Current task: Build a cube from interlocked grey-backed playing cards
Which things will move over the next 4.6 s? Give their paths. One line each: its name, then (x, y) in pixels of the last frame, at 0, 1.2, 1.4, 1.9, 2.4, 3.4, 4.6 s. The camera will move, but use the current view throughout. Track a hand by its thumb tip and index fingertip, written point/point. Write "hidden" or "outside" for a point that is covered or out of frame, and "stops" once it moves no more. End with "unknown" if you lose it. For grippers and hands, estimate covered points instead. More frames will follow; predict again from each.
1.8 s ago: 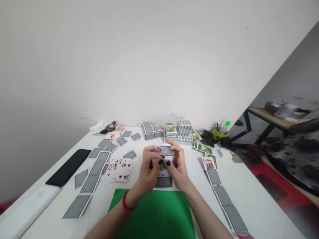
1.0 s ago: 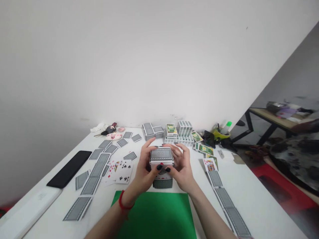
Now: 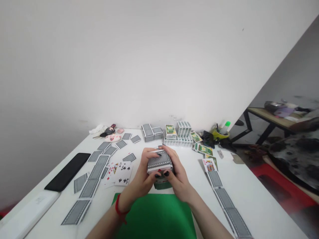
L-shaped playing card box: (160, 166) (160, 174) (160, 176) (160, 178) (161, 175) (163, 177) (169, 164)
left hand: (159, 175)/(159, 157) (153, 165)/(157, 158) (153, 164)/(159, 158) (154, 165)/(157, 157) (161, 165)/(161, 164) (155, 163)/(163, 161) (163, 180)/(162, 155)
right hand: (167, 170)/(164, 148) (172, 167)/(163, 146) (171, 158)/(163, 146) (168, 158)/(160, 149) (169, 161)/(160, 156) (171, 160)/(166, 161) (188, 143)/(181, 140)

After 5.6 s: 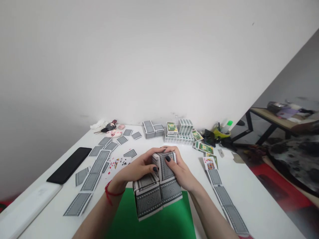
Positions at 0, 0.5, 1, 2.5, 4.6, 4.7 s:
L-shaped playing card box: (159, 184) (161, 186) (162, 154) (162, 150) hidden (152, 124)
left hand: (159, 169)/(166, 150) (165, 168)/(167, 153) (147, 144)/(150, 137) (143, 144)/(145, 140) unknown
right hand: (168, 157)/(164, 153) (170, 156)/(168, 154) (183, 145)/(185, 146) (169, 153)/(170, 153) (170, 153)/(168, 157) (169, 153)/(167, 157)

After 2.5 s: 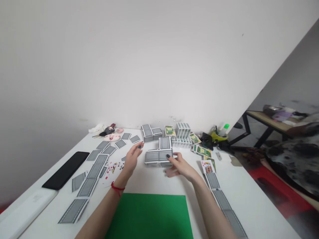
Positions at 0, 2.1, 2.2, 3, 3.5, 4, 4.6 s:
L-shaped playing card box: (160, 153) hidden (151, 127) stops

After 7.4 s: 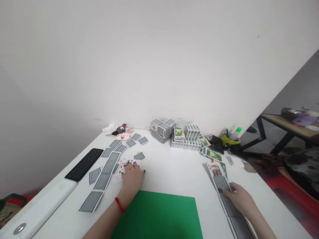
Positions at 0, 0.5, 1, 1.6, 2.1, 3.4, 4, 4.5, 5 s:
playing card strip with red end: (228, 201) (184, 192) (166, 165) (169, 157) (171, 163) (160, 165) (160, 167) (161, 168) (157, 168)
left hand: (140, 171)/(135, 163) (168, 167)/(171, 166) (155, 157)/(155, 151) (156, 160)/(151, 150) (160, 171)/(166, 168) (155, 164)/(160, 158) (160, 170)/(165, 157) (161, 170)/(167, 158) (156, 165)/(162, 157)
right hand: (222, 188)/(225, 191) (179, 172)/(178, 170) (174, 178)/(170, 173) (185, 169)/(181, 167) (190, 174)/(181, 170) (178, 170)/(176, 166) (175, 171)/(172, 169) (174, 171)/(169, 170) (167, 187)/(166, 179)

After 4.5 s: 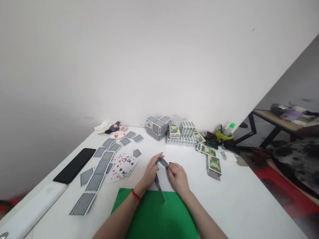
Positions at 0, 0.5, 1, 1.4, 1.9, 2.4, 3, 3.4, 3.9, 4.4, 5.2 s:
playing card strip with red end: (157, 166) (152, 166) (152, 168) (153, 168) (152, 168) (153, 164) (153, 164) (153, 165) (153, 172) (155, 170) (150, 153)
grey-backed playing card strip: (95, 182) (95, 182) (95, 182) (95, 182) (95, 182) (95, 182) (94, 182) (111, 164) (159, 169) (178, 151) (179, 150)
left hand: (156, 168)/(162, 155) (151, 163)/(158, 155) (152, 158)/(159, 156) (152, 157)/(161, 158) (148, 154)/(156, 154) (146, 155)/(145, 148) (117, 157)/(112, 150) (116, 146)/(109, 137) (145, 146)/(150, 138) (155, 177)/(158, 178) (166, 170)/(168, 172)
right hand: (169, 168)/(165, 167) (163, 185)/(161, 177) (160, 182)/(154, 180) (161, 180)/(154, 177) (162, 182)/(161, 186) (163, 180)/(161, 181) (163, 178)/(162, 180) (162, 179)/(162, 171) (164, 180)/(159, 178) (178, 165)/(176, 159) (181, 160)/(179, 159)

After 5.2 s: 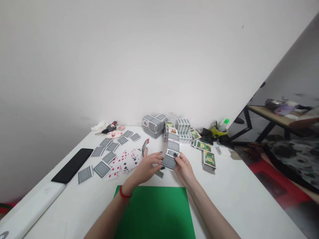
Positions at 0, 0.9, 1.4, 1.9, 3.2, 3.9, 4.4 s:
playing card strip with red end: (146, 152) (146, 152) (146, 152) (146, 163) (150, 170) (148, 156) (149, 157)
grey-backed playing card strip: (173, 147) (175, 156) (172, 159) (181, 155) (188, 157) (188, 156) (193, 158)
left hand: (162, 166)/(164, 168) (155, 158)/(157, 156) (156, 162)/(160, 161) (146, 162)/(149, 159) (141, 174)/(149, 161) (133, 156)/(135, 153) (133, 157)/(135, 154)
right hand: (176, 156)/(174, 155) (171, 159)/(168, 159) (167, 163)/(167, 163) (175, 157)/(176, 157) (182, 157)/(184, 157) (182, 158)/(185, 153) (184, 157)/(188, 153)

